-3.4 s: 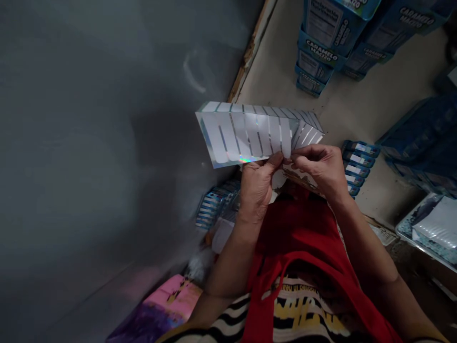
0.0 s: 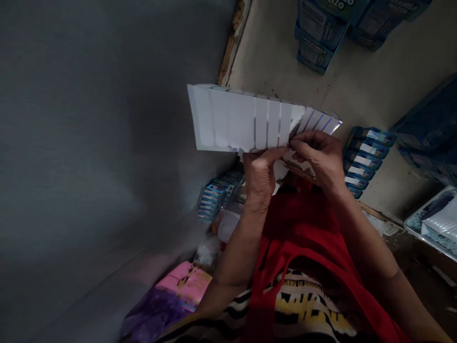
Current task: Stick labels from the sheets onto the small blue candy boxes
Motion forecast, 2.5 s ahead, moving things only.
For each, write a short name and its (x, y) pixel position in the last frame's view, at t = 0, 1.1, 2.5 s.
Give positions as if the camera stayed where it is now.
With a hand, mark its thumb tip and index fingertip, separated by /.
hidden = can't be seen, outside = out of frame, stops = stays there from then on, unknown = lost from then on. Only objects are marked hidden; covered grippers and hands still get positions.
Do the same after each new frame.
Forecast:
sheet of white labels: (261, 122) (270, 116) (271, 116)
left hand: (288, 145)/(276, 144) (294, 137)/(281, 134) (288, 139)/(280, 138)

